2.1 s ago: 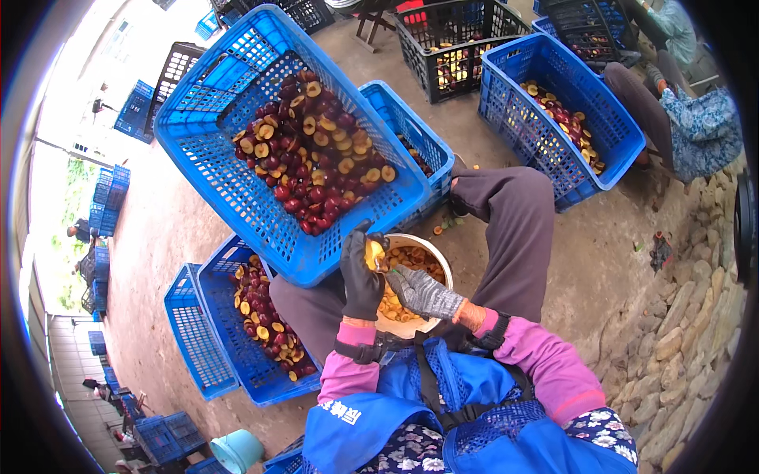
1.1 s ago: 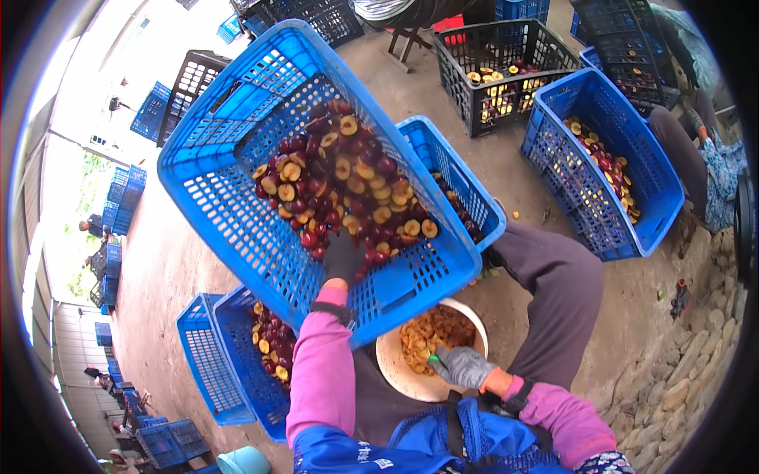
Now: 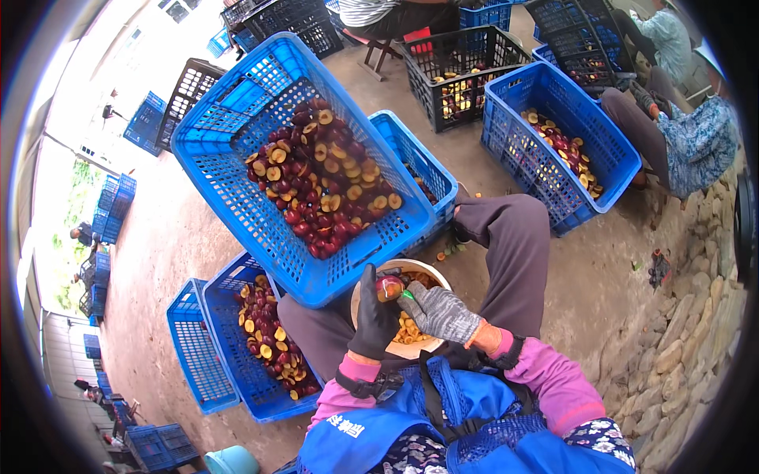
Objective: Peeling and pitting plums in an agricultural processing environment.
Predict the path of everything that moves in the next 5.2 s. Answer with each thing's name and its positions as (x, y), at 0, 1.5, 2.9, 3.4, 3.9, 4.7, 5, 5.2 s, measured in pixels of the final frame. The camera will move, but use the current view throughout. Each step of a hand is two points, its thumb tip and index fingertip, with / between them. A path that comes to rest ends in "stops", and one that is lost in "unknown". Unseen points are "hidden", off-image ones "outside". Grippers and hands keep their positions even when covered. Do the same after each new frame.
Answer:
green-handled pitting knife: (407, 294) (408, 293) (393, 307) (405, 324) (409, 295) (403, 301) (400, 293) (397, 288)
red plum half: (389, 288) (401, 278) (340, 284) hidden hidden hidden hidden hidden
red plum half: hidden hidden hidden hidden (340, 222) (393, 285) (397, 278) (400, 272)
left hand: (387, 298)/(370, 268) (390, 252)/(409, 268) (328, 261)/(343, 268) (349, 229)/(337, 216) (350, 226)/(342, 210) (381, 265)/(395, 271) (420, 265)/(419, 285) (391, 245)/(408, 261)
right hand: (405, 307)/(407, 298) (410, 318)/(402, 298) (406, 325)/(397, 315) (403, 327)/(415, 322) (412, 312)/(405, 298) (401, 317)/(393, 302) (422, 317)/(406, 308) (419, 311)/(403, 302)

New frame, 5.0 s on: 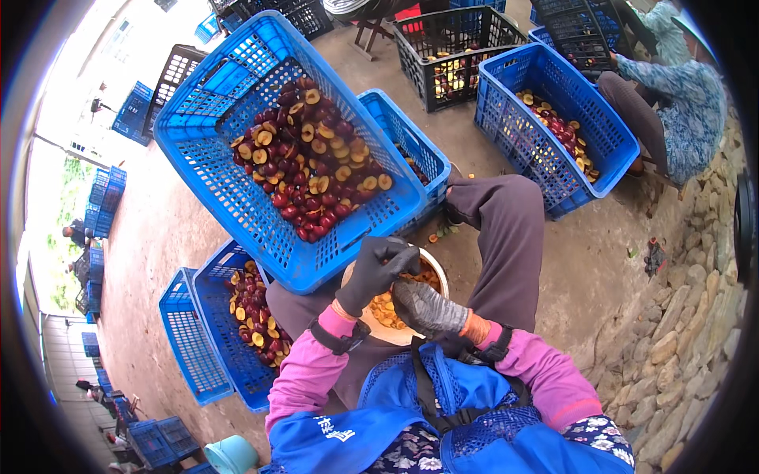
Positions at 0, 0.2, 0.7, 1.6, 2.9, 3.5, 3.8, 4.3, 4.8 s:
green-handled pitting knife: (390, 278) (388, 272) (385, 315) (403, 285) (453, 187) (425, 206) (383, 261) (394, 278) (387, 279)
red plum half: hidden hidden hidden hidden hidden (329, 211) (357, 251) (377, 268) hidden
left hand: (410, 249)/(410, 270) (379, 228)/(398, 244) (257, 233)/(251, 237) (345, 189)/(335, 173) (330, 152)/(311, 145) (312, 197)/(329, 195) (361, 243)/(347, 227) (355, 251)/(378, 252) (374, 245)/(392, 267)
right hand: (413, 302)/(398, 293) (411, 296)/(394, 287) (388, 321)/(396, 313) (409, 301)/(397, 290) (442, 191)/(444, 186) (417, 221)/(412, 216) (385, 271)/(386, 257) (391, 292)/(390, 282) (395, 302)/(381, 286)

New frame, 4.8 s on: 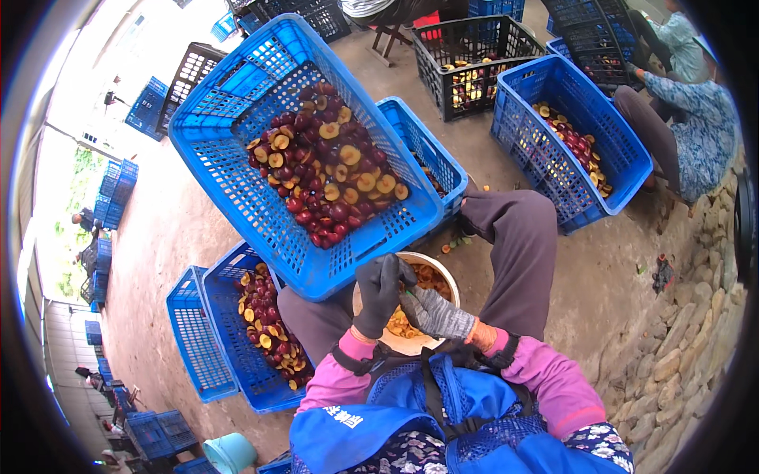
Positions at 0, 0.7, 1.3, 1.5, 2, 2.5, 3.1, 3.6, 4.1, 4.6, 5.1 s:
green-handled pitting knife: (402, 289) hidden hidden hidden (397, 295) (405, 316) (413, 307) (416, 271) (423, 285) (427, 295) (418, 293)
red plum half: hidden hidden hidden hidden hidden hidden hidden (385, 260) (405, 283) (411, 286) (419, 282)
left hand: (392, 257)/(408, 279) (380, 240)/(408, 262) (371, 262)/(409, 277) (375, 266)/(401, 278) (373, 252)/(404, 267) (280, 250)/(278, 247) (346, 200)/(346, 201) (363, 243)/(389, 239) (415, 296)/(407, 264) (419, 286)/(410, 263) (410, 257)/(424, 270)
right hand: (408, 312)/(396, 297) (417, 304)/(404, 296) (418, 316)/(409, 310) (414, 322)/(399, 307) (425, 323)/(407, 315) (404, 321)/(413, 316) (411, 310)/(418, 307) (413, 281)/(412, 259) (418, 299)/(419, 285) (425, 311)/(425, 295) (417, 311)/(412, 300)

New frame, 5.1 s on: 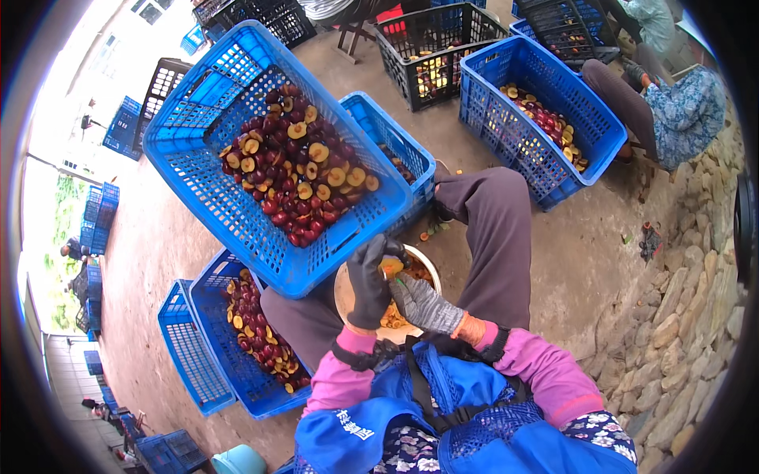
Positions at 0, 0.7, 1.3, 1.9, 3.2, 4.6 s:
green-handled pitting knife: (394, 280) (386, 303) (400, 309) (398, 248) hidden (400, 291)
left hand: (378, 243)/(395, 255) (261, 283)/(255, 286) (324, 173)/(313, 166) (341, 214)/(334, 196) (391, 228)/(400, 255) (327, 192)/(327, 193)
right hand: (395, 298)/(388, 288) (391, 311)/(383, 303) (404, 317)/(397, 309) (397, 263)/(391, 248) (396, 293)/(384, 283) (396, 301)/(398, 302)

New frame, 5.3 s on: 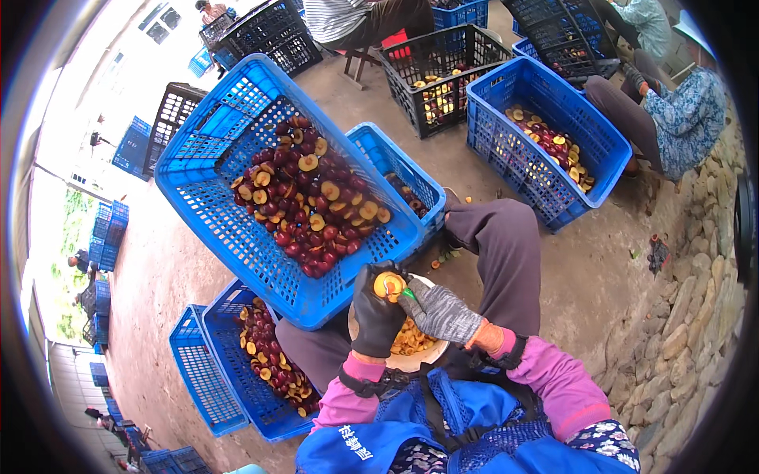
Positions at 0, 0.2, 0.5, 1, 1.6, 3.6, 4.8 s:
green-handled pitting knife: (408, 294) (410, 301) (418, 296) (413, 293) (404, 327) (406, 306) (398, 330)
red plum half: (389, 286) (398, 288) (390, 285) (378, 281) (364, 277) hidden hidden
left hand: (399, 288)/(392, 269) (392, 269)/(396, 271) (408, 255)/(419, 274) (414, 260)/(416, 277) (368, 272)/(365, 259) (390, 296)/(375, 275) (281, 311)/(284, 322)
right hand: (406, 299)/(408, 292) (409, 313)/(405, 301) (416, 316)/(408, 296) (406, 320)/(398, 302) (411, 337)/(401, 331) (405, 318)/(401, 309) (401, 340)/(402, 331)

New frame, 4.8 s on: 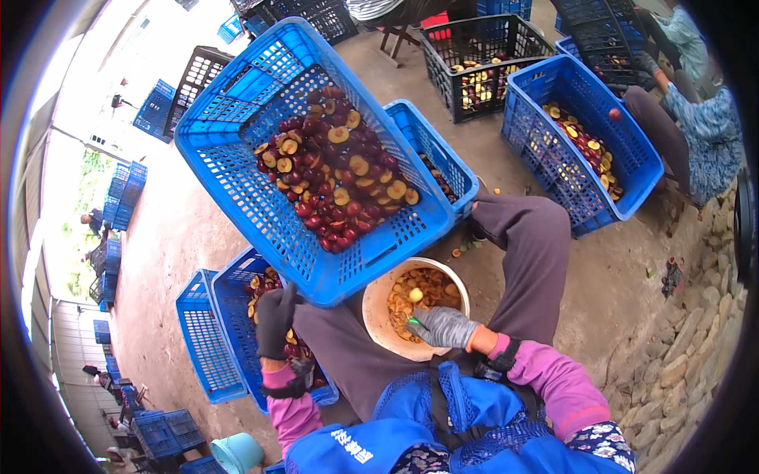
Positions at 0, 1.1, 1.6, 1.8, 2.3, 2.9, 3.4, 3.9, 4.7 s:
green-handled pitting knife: (413, 320) (420, 318) (420, 315) (420, 319) (428, 272) (428, 295) (431, 298) (424, 312) (414, 330)
red plum half: hidden hidden hidden hidden (408, 257) (412, 288) (426, 287) hidden hidden
left hand: (294, 289)/(296, 301) (346, 194)/(334, 201) (338, 180)/(322, 170) (339, 189)/(332, 180) (410, 259)/(413, 239) (424, 286)/(397, 258) (425, 256)/(436, 265) (442, 257)/(446, 277) (346, 184)/(340, 163)
right hand: (415, 331)/(417, 321) (415, 323)/(425, 317) (415, 323)/(425, 315) (420, 330)/(420, 321) (422, 283)/(429, 270) (427, 309)/(425, 297) (436, 318)/(426, 300) (429, 321)/(415, 307) (414, 335)/(422, 330)

